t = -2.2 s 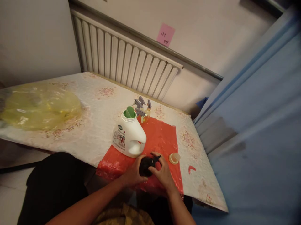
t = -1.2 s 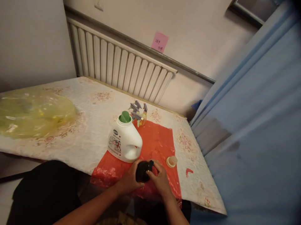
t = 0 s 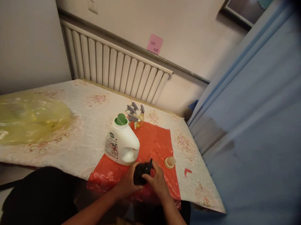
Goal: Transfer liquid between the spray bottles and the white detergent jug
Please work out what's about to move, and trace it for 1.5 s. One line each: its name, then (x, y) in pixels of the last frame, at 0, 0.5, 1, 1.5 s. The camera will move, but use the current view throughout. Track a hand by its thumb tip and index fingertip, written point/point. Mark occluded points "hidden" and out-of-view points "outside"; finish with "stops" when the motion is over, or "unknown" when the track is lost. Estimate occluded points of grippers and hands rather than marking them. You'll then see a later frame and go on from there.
right hand: (145, 174)/(145, 164) (140, 184)/(144, 163) (143, 174)/(144, 165) (140, 181)/(144, 164)

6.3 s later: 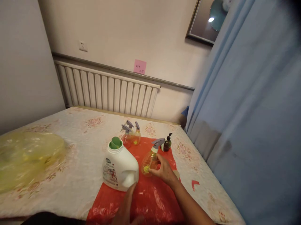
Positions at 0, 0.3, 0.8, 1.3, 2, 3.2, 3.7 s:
clear yellow spray bottle: (150, 163) (150, 185) (146, 206) (137, 216) outside (94, 203) hidden
grey trigger spray head with tube: (158, 144) (162, 154) (160, 172) (152, 182) (168, 145) (143, 159) (143, 159)
white detergent jug: (119, 167) (119, 167) (119, 167) (119, 167) (119, 167) (117, 168) (110, 168)
left hand: (137, 216)/(135, 185) (155, 204)/(143, 171) outside/(144, 191) outside/(139, 198) outside/(128, 206) (97, 210)/(89, 194) unknown
right hand: (150, 169)/(151, 159) (154, 196)/(153, 178) (154, 196)/(154, 183) (145, 201)/(144, 195) (166, 148)/(163, 149) (131, 172)/(132, 166) (121, 170)/(123, 167)

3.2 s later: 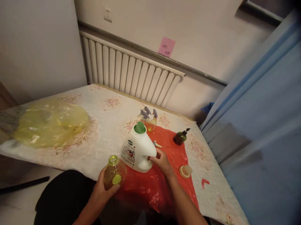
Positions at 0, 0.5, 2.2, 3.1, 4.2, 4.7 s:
clear yellow spray bottle: (115, 174) hidden hidden (141, 154) (139, 157) (139, 156)
white detergent jug: (138, 150) (131, 149) (174, 171) (175, 177) (173, 177) (171, 176)
right hand: (150, 156)/(150, 151) (141, 153)/(142, 150) (189, 172)/(189, 170) (193, 178)/(190, 176) (188, 175)/(186, 174) (186, 173)/(184, 171)

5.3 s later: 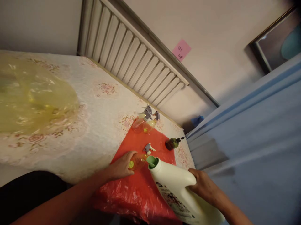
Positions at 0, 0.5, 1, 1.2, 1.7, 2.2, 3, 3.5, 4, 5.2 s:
right hand: (190, 186)/(188, 184) (190, 184)/(188, 182) (192, 183)/(189, 180) (192, 182)/(189, 180) (192, 181)/(190, 180) stops

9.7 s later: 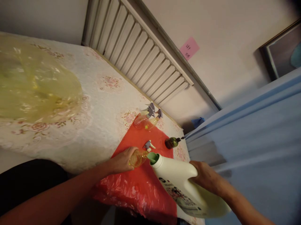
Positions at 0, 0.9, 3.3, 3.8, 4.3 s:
clear yellow spray bottle: (137, 158) (138, 158) (144, 178) stops
white detergent jug: (184, 186) (185, 186) (143, 145) stops
left hand: (135, 166)/(139, 152) (133, 166)/(139, 153) (146, 194)/(152, 168) unknown
right hand: (193, 178)/(190, 176) (194, 178)/(190, 176) (153, 152)/(155, 145) (157, 145)/(156, 147) unknown

